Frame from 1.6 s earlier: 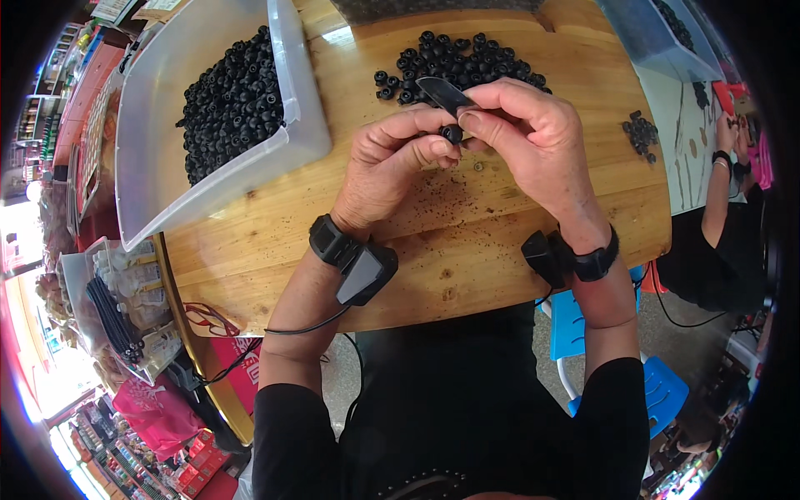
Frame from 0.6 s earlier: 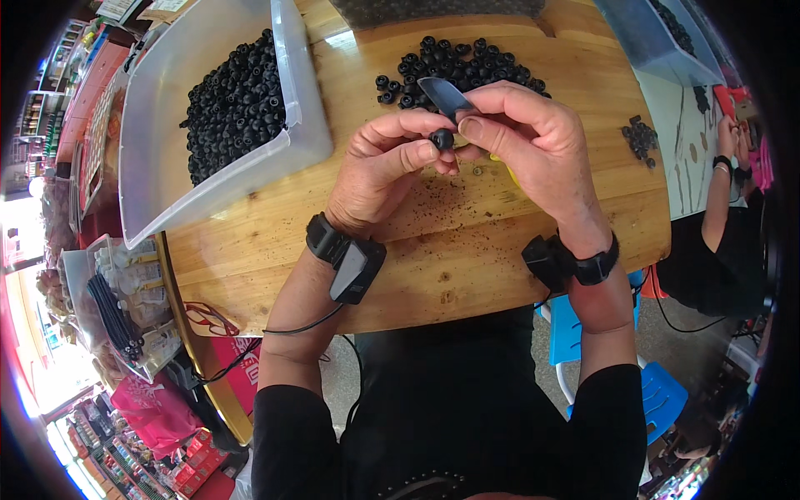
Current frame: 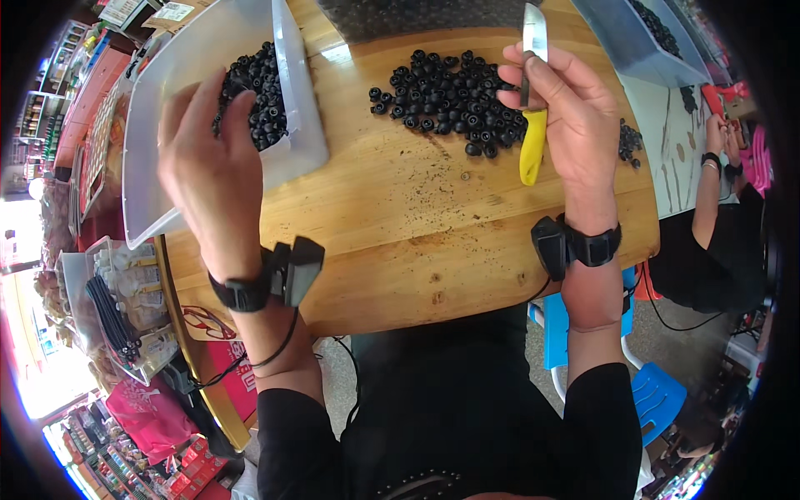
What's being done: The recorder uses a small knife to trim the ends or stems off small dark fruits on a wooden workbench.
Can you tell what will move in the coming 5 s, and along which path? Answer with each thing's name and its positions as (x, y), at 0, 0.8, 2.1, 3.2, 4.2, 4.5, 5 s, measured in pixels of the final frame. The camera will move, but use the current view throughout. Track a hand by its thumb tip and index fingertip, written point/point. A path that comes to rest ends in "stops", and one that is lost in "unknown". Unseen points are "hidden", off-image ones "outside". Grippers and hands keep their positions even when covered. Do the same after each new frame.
yellow-handled knife: (534, 100) (566, 83) (474, 130) (461, 127) (471, 115) (483, 121) (464, 124)
small dark fruit: hidden hidden (433, 115) (439, 129) (453, 131) (450, 127) (446, 128)
left hand: (240, 94)/(224, 73) (471, 153)/(473, 134) (437, 128)/(435, 100) (444, 144)/(442, 117) (451, 143)/(451, 115) (455, 143)/(457, 108) (450, 142)/(446, 112)
right hand: (537, 64)/(523, 43) (568, 49)/(558, 31) (462, 111)/(450, 93) (452, 122)/(444, 104) (464, 113)/(457, 99) (474, 106)/(463, 96) (458, 118)/(451, 103)

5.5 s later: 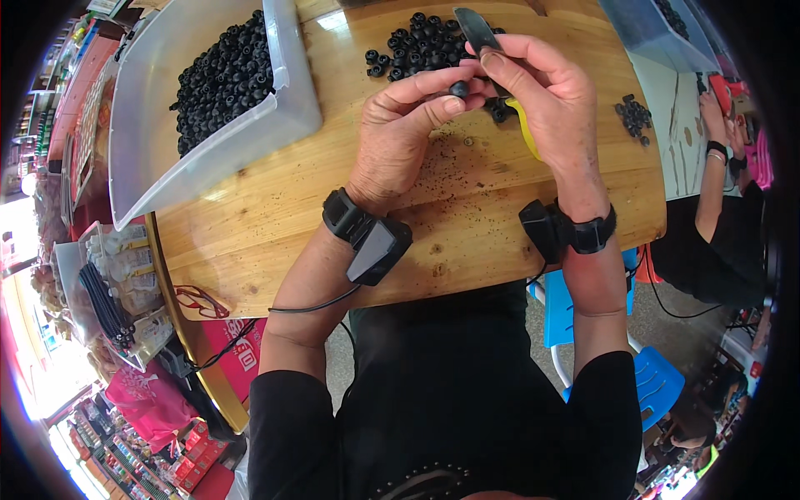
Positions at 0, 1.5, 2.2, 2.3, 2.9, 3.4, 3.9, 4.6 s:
yellow-handled knife: (500, 80) (543, 67) (517, 52) (512, 53) (483, 76) (478, 73) (495, 72) (482, 77)
left hand: (459, 101)/(469, 67) (498, 126)/(499, 114) (453, 89)/(456, 71) (449, 93)/(450, 72) (435, 86)/(438, 64) (447, 89)/(447, 65) (449, 86)/(452, 60) (450, 83)/(449, 56)
right hand: (488, 59)/(477, 44) (537, 26)/(527, 10) (506, 35)/(497, 25) (504, 36)/(494, 25) (475, 65)/(469, 48) (473, 70)/(468, 55) (486, 67)/(474, 49) (473, 74)/(467, 57)

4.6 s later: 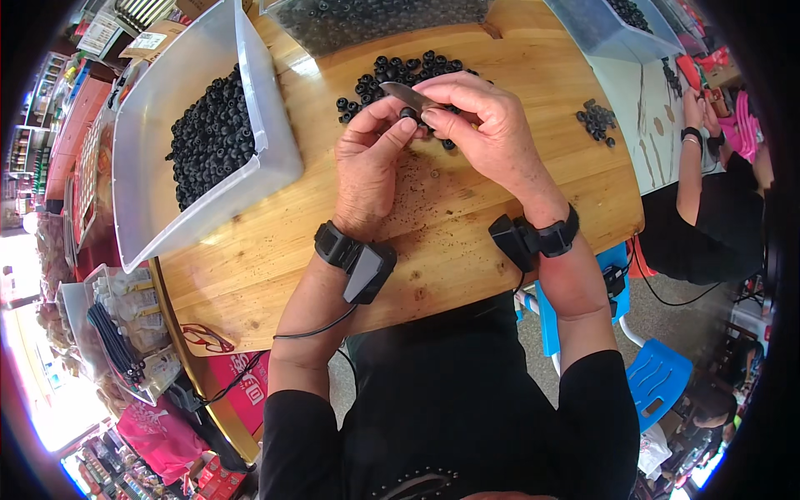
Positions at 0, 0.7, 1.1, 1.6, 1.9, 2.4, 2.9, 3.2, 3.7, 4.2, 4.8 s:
yellow-handled knife: (438, 114) (439, 108) (441, 109) (440, 115) (441, 115) (439, 116) (460, 108) (440, 121) (455, 121) (447, 111) (442, 110)
small dark fruit: (409, 115) (417, 119) (416, 118) (415, 118) (417, 121) (408, 111) (419, 116) (419, 123) (430, 125) (427, 125) (423, 124)
left hand: (411, 123)/(408, 97) (418, 131)/(415, 109) (420, 129)/(414, 107) (417, 127)/(412, 106) (416, 131)/(413, 112) (401, 122)/(400, 100) (419, 127)/(420, 104) (419, 130)/(422, 107) (430, 138)/(430, 113) (427, 139)/(428, 114) (423, 134)/(423, 112)
right hand: (429, 112)/(422, 97) (432, 111)/(424, 94) (433, 112)/(425, 95) (429, 114)/(421, 100) (431, 115)/(419, 103) (429, 113)/(417, 98) (446, 98)/(435, 78) (429, 120)/(417, 100) (442, 113)/(428, 98) (434, 110)/(422, 94) (429, 110)/(420, 92)

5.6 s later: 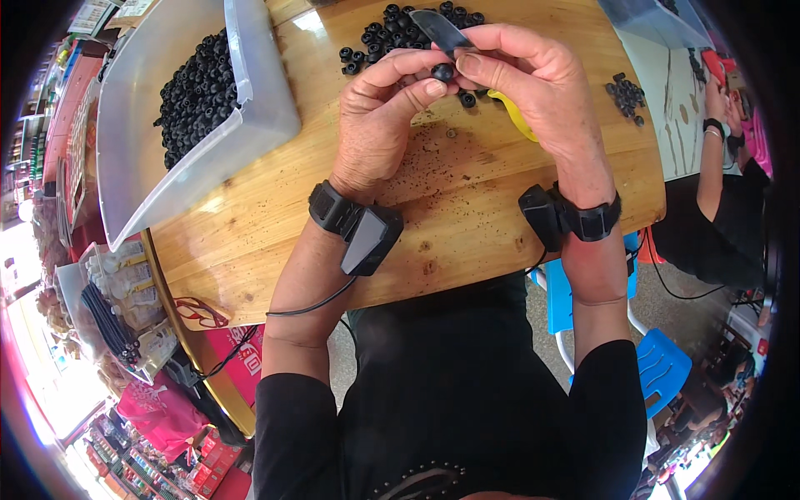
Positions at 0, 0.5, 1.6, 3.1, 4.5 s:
yellow-handled knife: (478, 70) (456, 58) (498, 48) (553, 106) (428, 67)
left hand: (440, 89)/(443, 57) (438, 88)/(438, 60) (437, 87)/(444, 60) (459, 109)/(462, 97) (400, 67)/(399, 54)
right hand: (467, 63)/(450, 43) (452, 61)/(442, 40) (489, 33)/(475, 12) (568, 65)/(555, 48) (413, 34)/(395, 25)

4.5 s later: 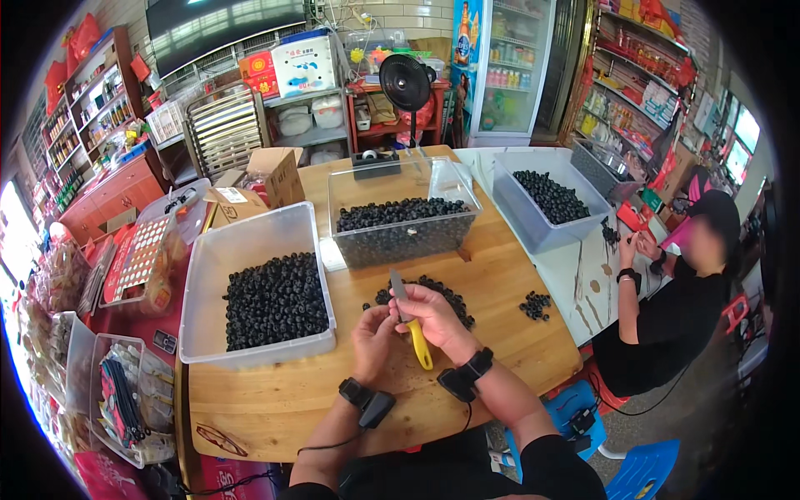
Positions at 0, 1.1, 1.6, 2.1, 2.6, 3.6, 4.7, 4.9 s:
yellow-handled knife: (410, 319) (416, 319) (417, 322) (416, 325) (420, 321) (420, 324) (437, 308) (444, 301)
small dark fruit: hidden (395, 317) (398, 315) (400, 322) (406, 324) (402, 322) (394, 315) (382, 308)
left hand: (395, 317)/(394, 309) (392, 321)/(395, 309) (397, 323)/(402, 307) (400, 328)/(399, 313) (405, 330)/(406, 314) (400, 331)/(402, 312) (396, 322)/(398, 306) (385, 315)/(378, 298)
right hand: (404, 301)/(395, 294) (407, 311)/(398, 302) (406, 314)/(397, 304) (406, 319)/(398, 308) (412, 314)/(402, 306) (411, 315)/(401, 306) (428, 289)/(418, 281) (435, 282)/(428, 274)

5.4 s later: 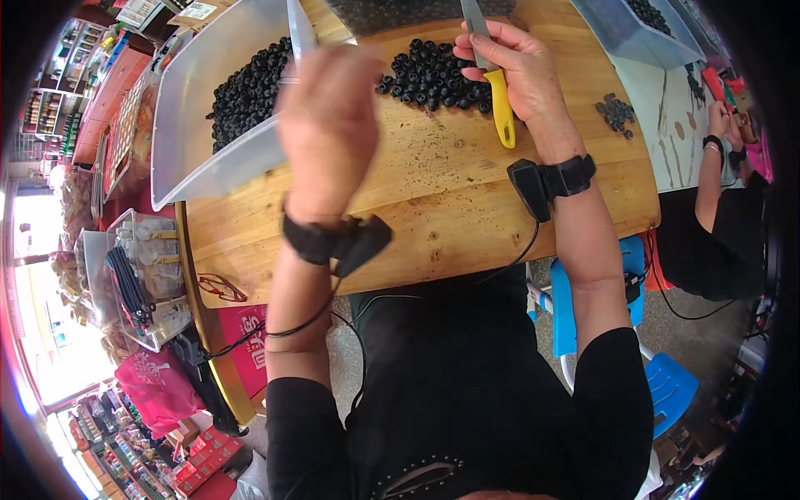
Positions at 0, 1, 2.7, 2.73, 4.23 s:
yellow-handled knife: (491, 66) (457, 83) (453, 89) (450, 90) (463, 84)
left hand: (361, 67)/(368, 55) (414, 99)/(415, 80) stops
right hand: (477, 37)/(465, 26) (437, 67)/(425, 56) (434, 78)/(419, 67) (432, 81)/(418, 69) (440, 61)/(428, 56)

